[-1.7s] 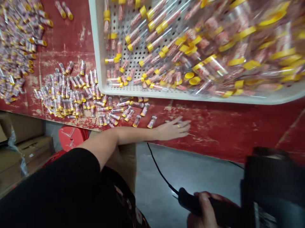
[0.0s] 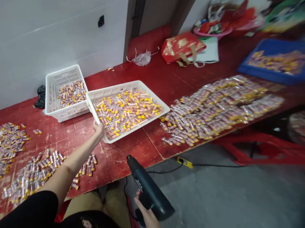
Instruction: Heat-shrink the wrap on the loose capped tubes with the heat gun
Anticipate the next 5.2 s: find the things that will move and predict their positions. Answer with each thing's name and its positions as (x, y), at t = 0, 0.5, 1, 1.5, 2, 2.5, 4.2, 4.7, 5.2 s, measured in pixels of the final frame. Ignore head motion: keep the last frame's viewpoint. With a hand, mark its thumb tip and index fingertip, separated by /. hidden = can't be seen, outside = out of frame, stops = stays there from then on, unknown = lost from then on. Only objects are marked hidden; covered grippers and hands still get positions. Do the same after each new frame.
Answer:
black heat gun: hidden hidden hidden (115, 164) (114, 166) (109, 153) (68, 162) (64, 165) (66, 165)
bunch of loose yellow-capped tubes: (45, 174) (45, 174) (59, 171) (63, 166) (62, 160) (67, 158) (60, 172) (55, 173) (49, 174)
left hand: (103, 126)/(100, 119) (109, 113)/(105, 112) (94, 174)/(90, 161) (91, 165)/(86, 157) (94, 158)/(91, 149) (80, 145)/(75, 141) (46, 156)/(48, 155) (41, 157)/(50, 154) (40, 162)/(48, 157)

